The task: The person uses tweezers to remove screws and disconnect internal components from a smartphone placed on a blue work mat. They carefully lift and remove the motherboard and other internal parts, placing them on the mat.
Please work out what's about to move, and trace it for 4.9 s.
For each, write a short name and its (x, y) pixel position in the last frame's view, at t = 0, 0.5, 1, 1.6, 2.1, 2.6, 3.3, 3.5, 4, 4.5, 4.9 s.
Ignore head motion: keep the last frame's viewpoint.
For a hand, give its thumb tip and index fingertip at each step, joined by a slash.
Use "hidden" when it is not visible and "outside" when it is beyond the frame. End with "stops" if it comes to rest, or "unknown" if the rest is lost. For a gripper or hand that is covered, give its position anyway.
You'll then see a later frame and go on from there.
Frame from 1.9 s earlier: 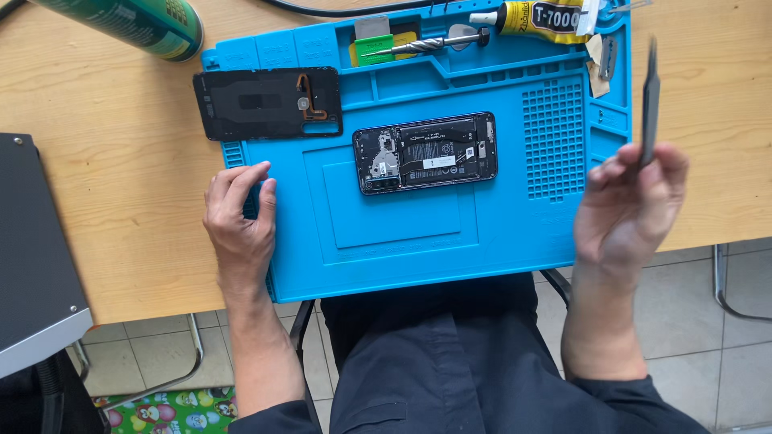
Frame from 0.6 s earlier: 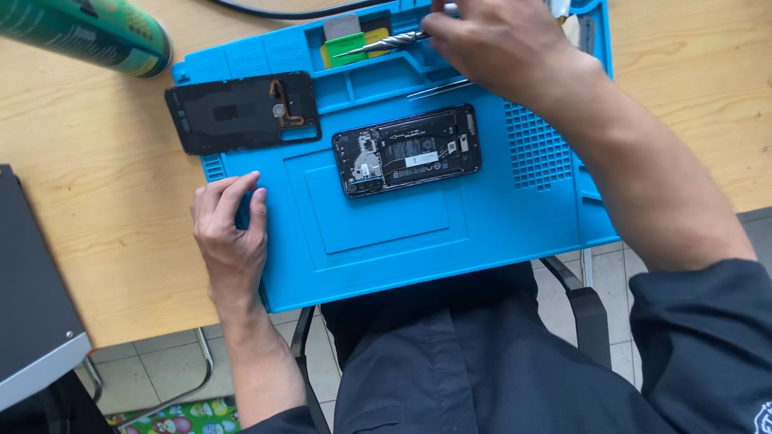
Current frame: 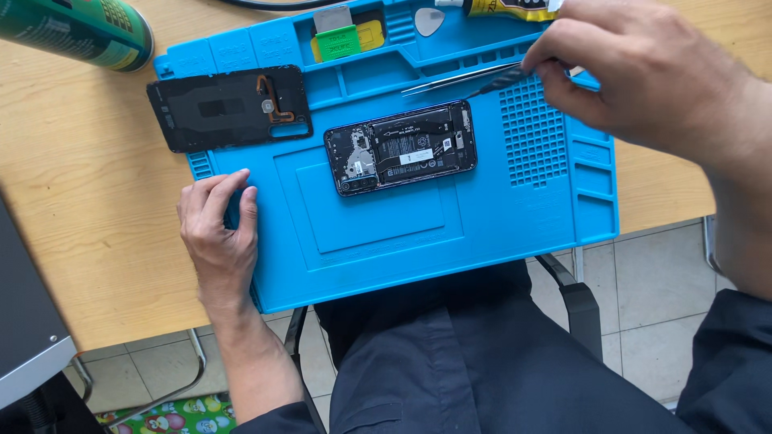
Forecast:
metal tweezers: (473, 75) (473, 75) (473, 75) (473, 75) (473, 75) (473, 75) (473, 75) (473, 75) (444, 89) (409, 124) (391, 127)
silver precision screwdriver: (513, 78) (508, 82) (481, 92) (486, 88) (487, 86) (490, 87) (527, 122) (534, 99) (433, 25) stops
right hand: (542, 83)/(537, 63) (538, 80)/(534, 68) (498, 97)/(502, 82) (489, 88)/(445, 56) (492, 86)/(460, 57) (497, 88)/(474, 62) (556, 143)/(543, 125) (569, 116)/(561, 102) (463, 87)/(463, 66) (442, 117)/(434, 111) (433, 124)/(425, 121)

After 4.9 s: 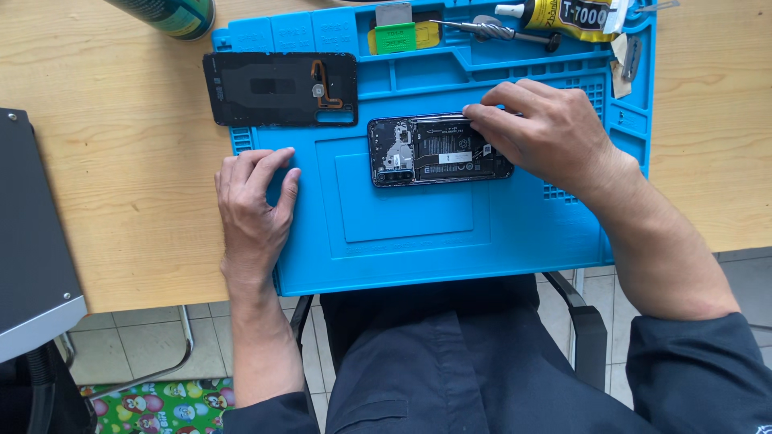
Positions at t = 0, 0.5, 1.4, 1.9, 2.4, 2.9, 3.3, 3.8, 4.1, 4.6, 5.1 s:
metal tweezers: (470, 117) (473, 121) (474, 137) (459, 117) (462, 117) (439, 172) (445, 148) stops
left hand: (294, 171)/(295, 155) (303, 181)/(302, 161) (356, 190)/(365, 191) (368, 186)/(366, 180) (369, 187)/(369, 181) (377, 196)/(386, 190) (358, 189)/(363, 194) (360, 188)/(367, 195) (362, 189)/(369, 194) (365, 186)/(374, 183) (363, 184)/(370, 179)
right hand: (480, 128)/(473, 124) (481, 129)/(473, 128) (482, 150)/(478, 147) (460, 146)/(465, 119) (457, 155)/(460, 120) (449, 177)/(446, 179) (461, 151)/(452, 150) (454, 156)/(440, 156) (454, 159)/(441, 160) (444, 154)/(437, 157) (441, 153)/(440, 157)

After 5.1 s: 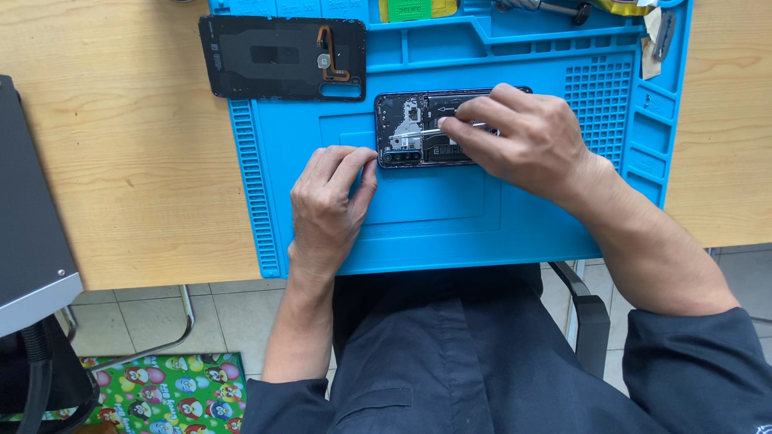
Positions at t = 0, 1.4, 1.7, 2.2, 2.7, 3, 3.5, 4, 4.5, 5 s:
metal tweezers: (464, 128) (636, 90) (735, 92) outside (730, 82) (596, 152) (583, 156) (581, 157) (576, 154) (536, 152)
left hand: (368, 164)/(376, 159) (397, 185)/(402, 190) (462, 182)/(460, 191) (622, 92)/(647, 79) (619, 91)/(630, 75) (423, 179)/(417, 91) (400, 176)/(395, 101) (403, 176)/(395, 101) (401, 179)/(393, 104) (463, 182)/(484, 163)
right hand: (453, 134)/(452, 137) (629, 90)/(631, 77) (739, 101)/(742, 92) outside/(768, 84) (733, 95)/(729, 87) (591, 158)/(593, 150) (578, 157)/(584, 152) (573, 161)/(577, 154) (567, 163)/(567, 154) (537, 155)/(531, 153)

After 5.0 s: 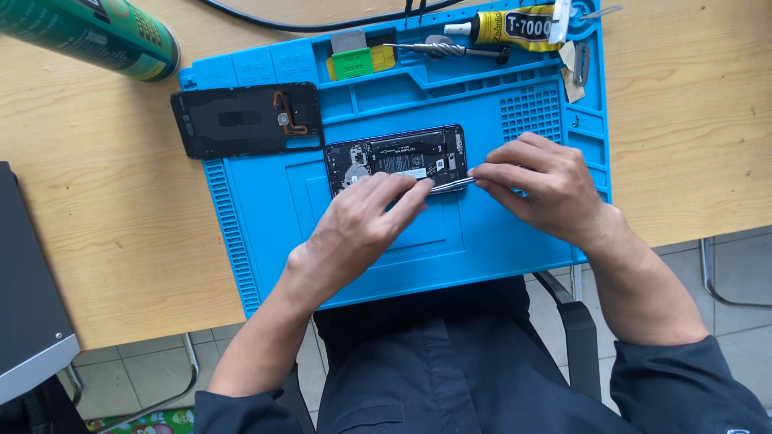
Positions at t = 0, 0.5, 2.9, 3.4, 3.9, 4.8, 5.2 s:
metal tweezers: (480, 178) (551, 148) hidden (745, 78) (526, 155) (503, 163) (476, 208)
left hand: (419, 212)/(432, 194) (353, 172)/(355, 169) (251, 295)/(222, 412) outside (343, 190)/(342, 189) (370, 205)/(362, 203) (422, 225)/(433, 217)
right hand: (482, 181)/(476, 180) (527, 157)/(521, 147) unknown

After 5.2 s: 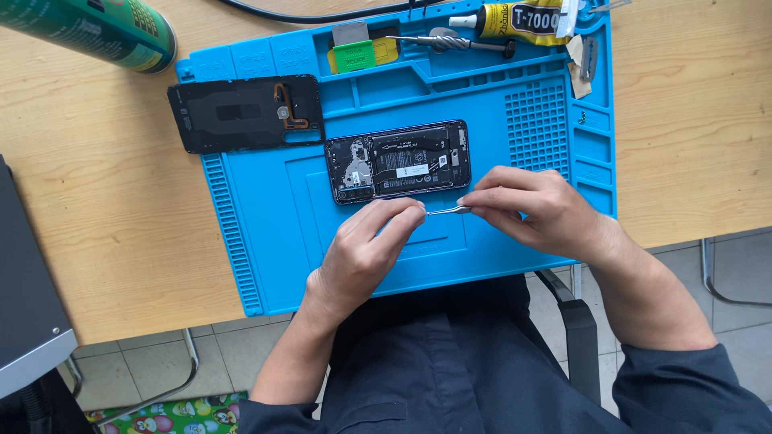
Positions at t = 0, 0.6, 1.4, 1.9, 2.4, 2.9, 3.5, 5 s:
metal tweezers: (473, 209) (517, 168) (514, 162) (468, 207) (507, 151) (502, 149) (464, 200) (527, 126)
left hand: (418, 225)/(429, 217) (356, 196)/(352, 195) (357, 196)/(360, 195) (419, 222)/(426, 216) (369, 194)/(371, 192) (368, 194)/(364, 189) (413, 217)/(421, 213) (373, 194)/(371, 191)
right hand: (475, 208)/(461, 210) (514, 178)/(504, 168) (513, 170)/(498, 168) (472, 211)/(459, 213) (507, 158)/(496, 156) (498, 158)/(485, 147) (467, 205)/(457, 207) (509, 133)/(485, 121)

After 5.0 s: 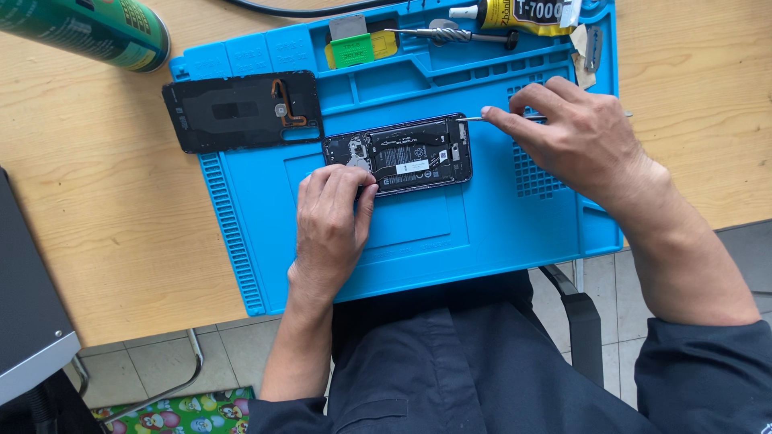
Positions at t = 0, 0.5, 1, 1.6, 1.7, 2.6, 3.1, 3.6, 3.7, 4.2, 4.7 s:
metal tweezers: (531, 118) (525, 119) (517, 118) (486, 132) (473, 127) (455, 119) (508, 112) (539, 148) (532, 171) (537, 204) (539, 200)
left hand: (374, 190)/(372, 187) (374, 191)/(372, 188) (375, 192)/(373, 187) (371, 189)/(369, 186) (372, 191)/(370, 186) (371, 191)/(368, 188) (361, 190)/(358, 185) (434, 178)/(428, 175) (464, 153)/(459, 153) (499, 114)/(496, 120) (601, 100)/(592, 103)
right hand: (512, 125)/(487, 113) (513, 132)/(498, 115) (508, 129)/(491, 115) (470, 133)/(475, 123) (463, 140)/(465, 117) (459, 149)/(463, 117) (501, 131)/(505, 121) (517, 157)/(518, 140) (517, 178)/(518, 162) (507, 204)/(512, 189) (510, 198)/(515, 189)

